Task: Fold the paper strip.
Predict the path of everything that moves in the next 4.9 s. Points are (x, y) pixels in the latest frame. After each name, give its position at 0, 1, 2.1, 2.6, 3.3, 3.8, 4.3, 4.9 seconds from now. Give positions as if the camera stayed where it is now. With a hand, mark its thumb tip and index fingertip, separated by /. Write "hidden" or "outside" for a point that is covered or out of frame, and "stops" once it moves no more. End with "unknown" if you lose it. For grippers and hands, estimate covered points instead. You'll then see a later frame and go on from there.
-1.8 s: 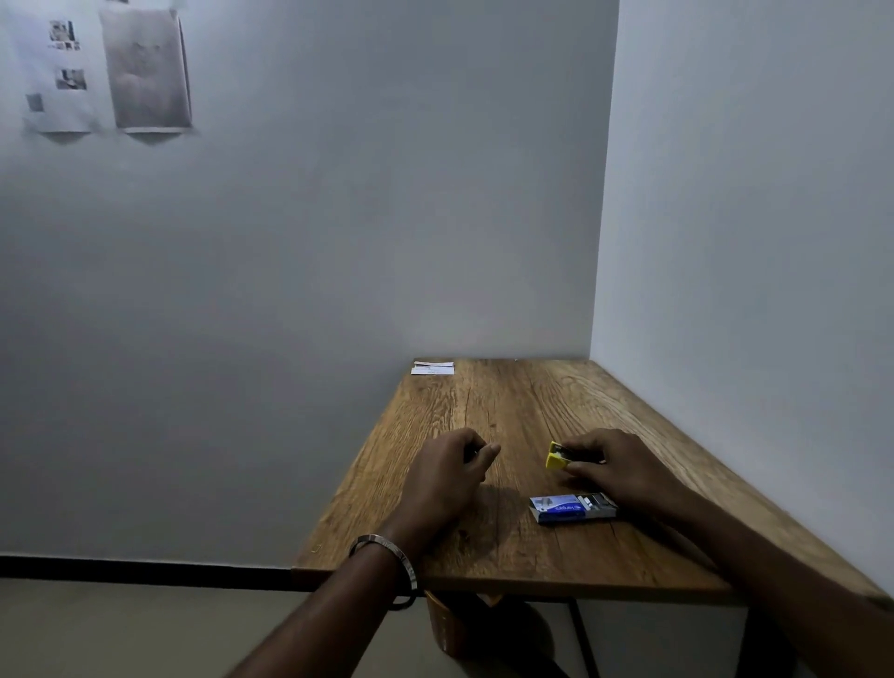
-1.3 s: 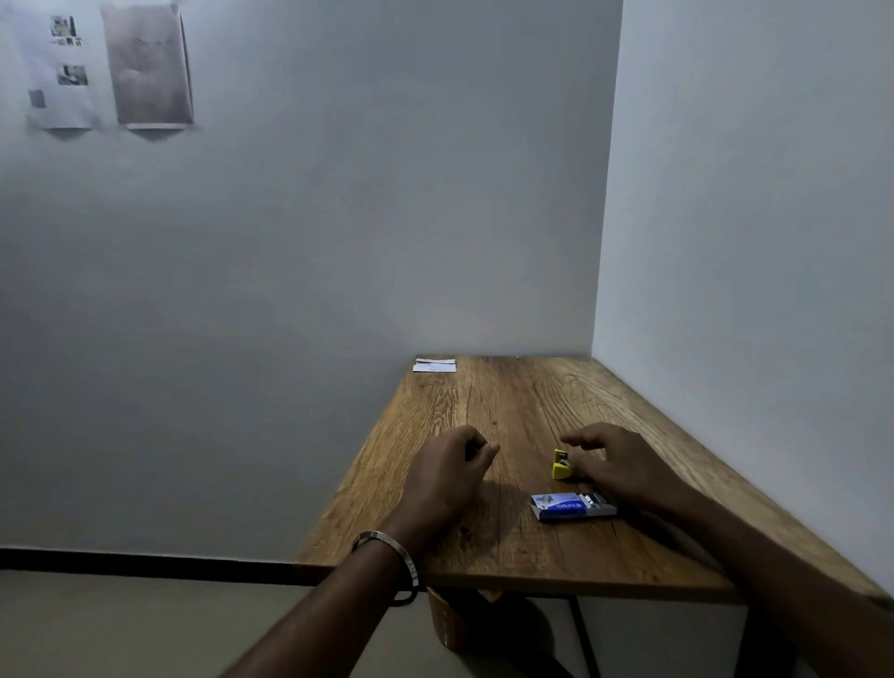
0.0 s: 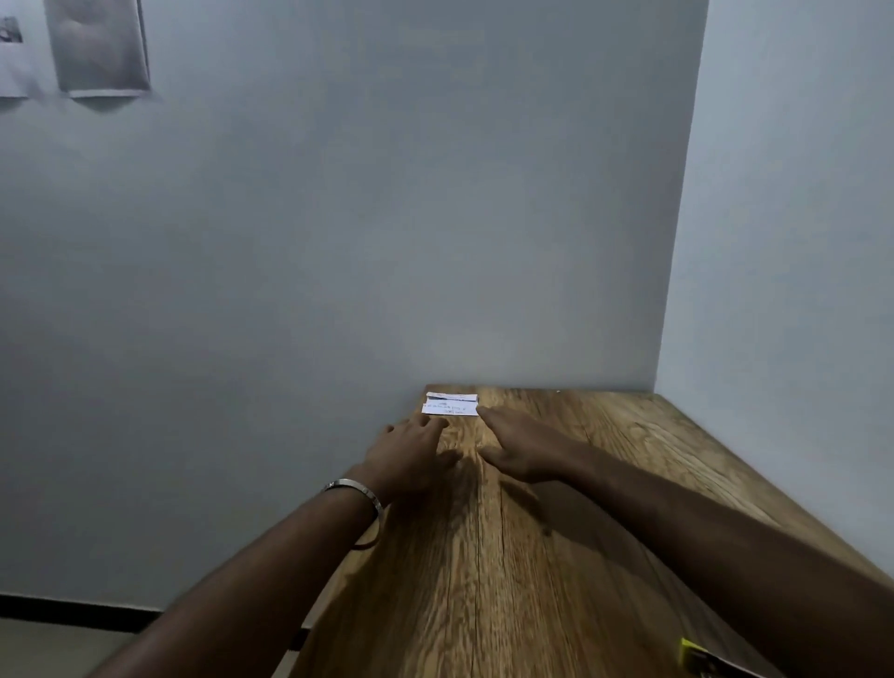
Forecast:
white paper strip with writing: (450, 404) (450, 405) (481, 516) (488, 613) (487, 602) (485, 587) (485, 582) (474, 583)
left hand: (460, 452)/(446, 421) (449, 423)/(444, 431) (471, 547)/(455, 562) (469, 630)/(477, 615) (461, 622)/(464, 599) (446, 568)/(446, 571) (452, 573)/(448, 547) (425, 583)/(458, 576)
right hand: (478, 447)/(477, 403) (459, 427)/(466, 419) (518, 573)/(531, 587) (546, 676)/outside (540, 621)/(520, 598) (530, 574)/(521, 565) (518, 584)/(499, 546) (502, 600)/(497, 588)

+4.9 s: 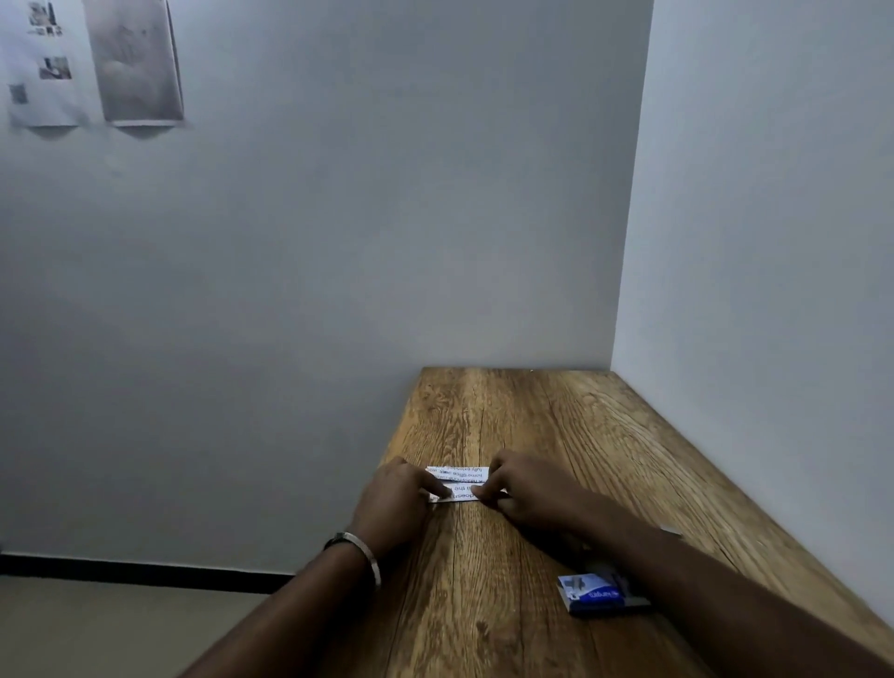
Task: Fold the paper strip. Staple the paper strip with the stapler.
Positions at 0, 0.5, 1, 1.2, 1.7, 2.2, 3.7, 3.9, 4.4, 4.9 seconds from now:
yellow and silver stapler: (668, 547) (668, 547) (668, 547) (668, 547) (668, 547) (668, 547) (561, 511) (559, 509) (555, 506) (561, 501)
white paper strip with writing: (460, 484) (457, 484) (460, 484) (464, 485) (464, 483) (470, 481) (499, 469) (499, 470) (503, 472) (495, 467)
left hand: (428, 486)/(449, 483) (434, 480)/(426, 486) (440, 491)/(427, 489) (454, 486)/(443, 487) (459, 493)/(455, 484) (456, 504)/(455, 492) (496, 494)/(496, 481) (501, 497)/(496, 483) (506, 499)/(497, 484) (500, 497)/(487, 481)
right hand: (477, 493)/(475, 490) (475, 491)/(472, 480) (482, 495)/(470, 479) (484, 495)/(471, 480) (487, 497)/(473, 483) (537, 484)/(521, 464) (521, 461)/(510, 496) (518, 462)/(504, 487) (515, 467)/(513, 489) (529, 460)/(513, 486)

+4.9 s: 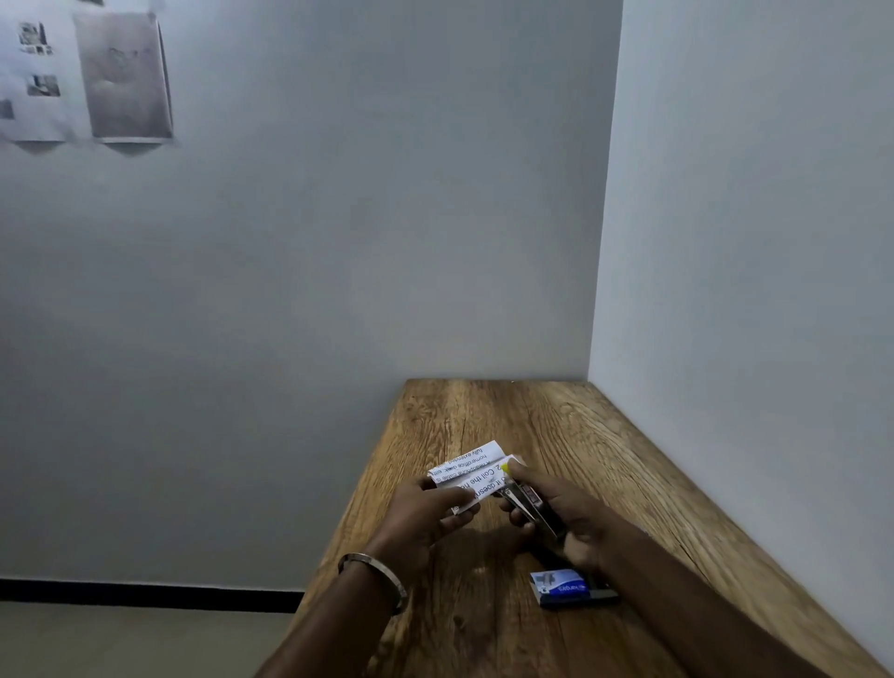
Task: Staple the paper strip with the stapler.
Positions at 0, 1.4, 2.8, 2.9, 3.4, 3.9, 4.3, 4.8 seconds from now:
yellow and silver stapler: (529, 500) (578, 527) stops
white paper strip with writing: (472, 472) (466, 477) (436, 493) (437, 484) (437, 443) (433, 413) (431, 405) (430, 404)
left hand: (476, 500)/(465, 486) (461, 498)/(453, 484) (415, 487)/(417, 488) (415, 484)/(415, 496) (430, 453)/(426, 459) (428, 424)/(420, 423) (426, 417)/(417, 412) (425, 416)/(418, 416)
right hand: (504, 465)/(490, 490) (518, 468)/(517, 450) (457, 498)/(455, 498) (458, 495)/(468, 508) (450, 467)/(456, 444) (439, 436)/(449, 415) (434, 426)/(445, 406) (436, 425)/(445, 405)

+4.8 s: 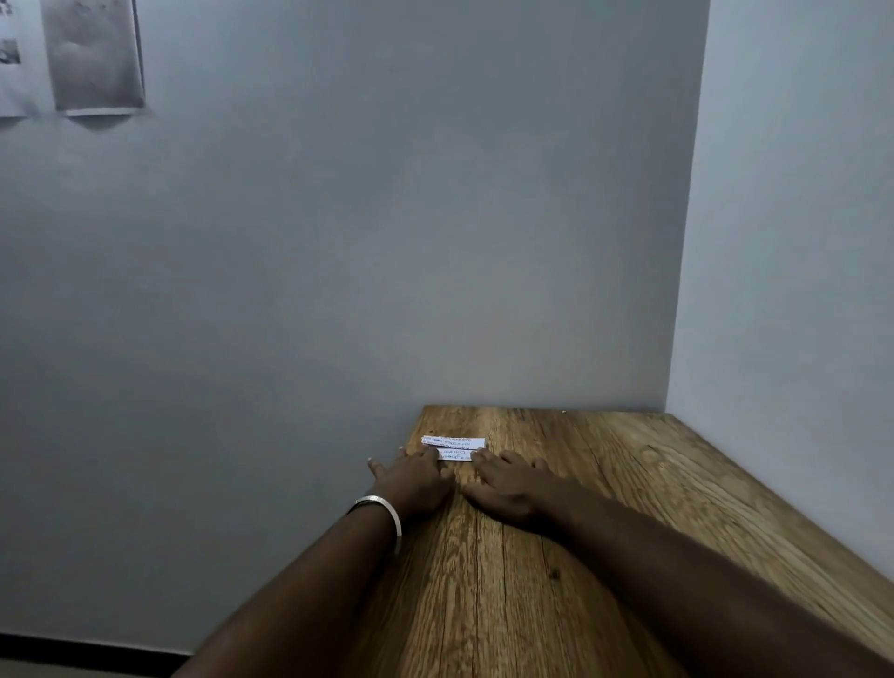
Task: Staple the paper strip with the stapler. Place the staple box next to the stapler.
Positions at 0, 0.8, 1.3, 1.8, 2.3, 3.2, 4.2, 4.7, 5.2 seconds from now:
left hand: (447, 466)/(437, 463) (455, 490)/(431, 465) (474, 576)/(463, 558) outside/(471, 640) outside outside outside outside outside
right hand: (462, 482)/(475, 449) (473, 516)/(499, 466) (500, 599)/(519, 528) outside outside/(627, 664) outside outside outside outside

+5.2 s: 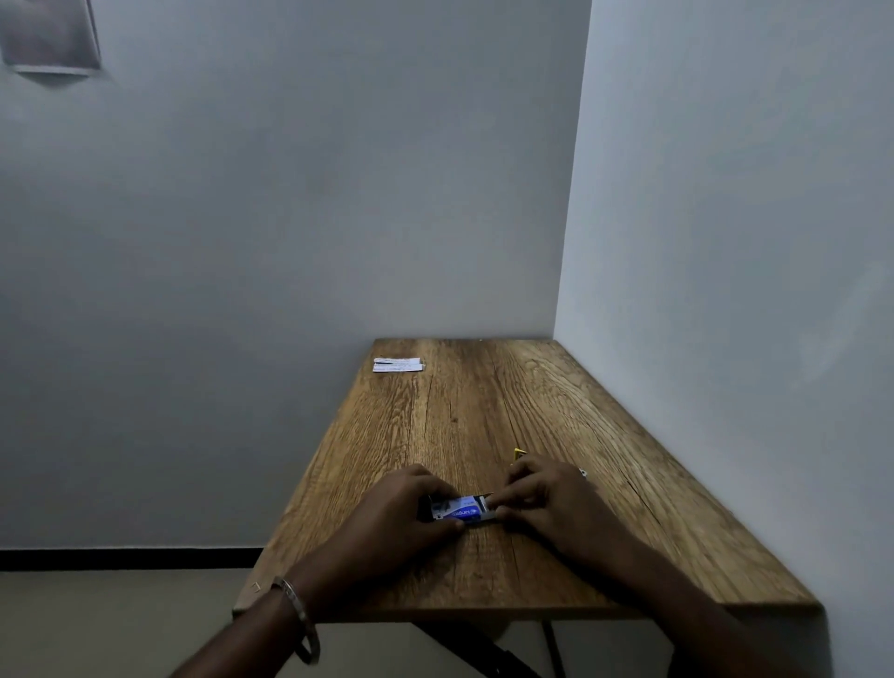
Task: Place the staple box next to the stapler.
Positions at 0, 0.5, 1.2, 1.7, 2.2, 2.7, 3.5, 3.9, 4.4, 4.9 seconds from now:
yellow and silver stapler: (531, 457) (531, 457) (531, 457) (531, 457) (537, 469) (490, 481) (493, 483) (505, 469) (519, 412) (517, 374)
blue staple box: (461, 510) (462, 510) (455, 512) (456, 511) (458, 516) (460, 517) (490, 471) (498, 460) (514, 407) (515, 369)
left hand: (461, 518)/(462, 489) (459, 519)/(462, 489) (460, 520)/(464, 489) (460, 523)/(464, 484) (445, 527)/(452, 495) (445, 525)/(454, 497) (477, 478)/(484, 454) (487, 465)/(494, 444) (506, 406)/(507, 397) (509, 369)/(507, 366)
right hand: (495, 512)/(483, 494) (506, 511)/(495, 492) (476, 519)/(467, 485) (480, 524)/(463, 472) (542, 478)/(533, 454) (494, 481)/(492, 448) (510, 485)/(500, 460) (511, 473)/(505, 452) (529, 414)/(521, 403) (530, 376)/(521, 369)

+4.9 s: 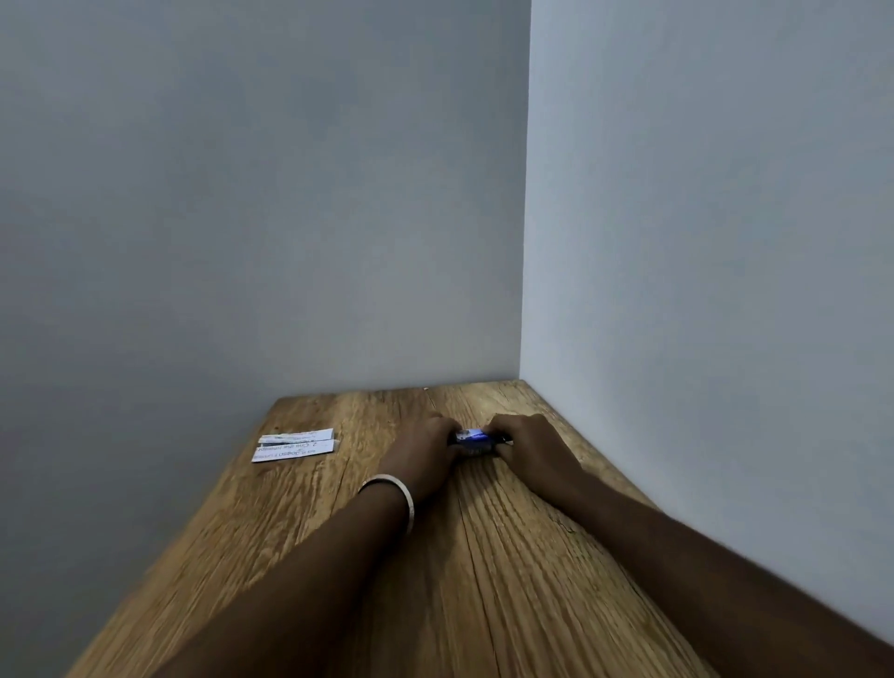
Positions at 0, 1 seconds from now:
yellow and silver stapler: (478, 446) (473, 427)
blue staple box: (474, 436) (472, 417)
left hand: (464, 440)/(462, 432) (468, 430)/(444, 395)
right hand: (497, 446)/(484, 436) (485, 434)/(491, 387)

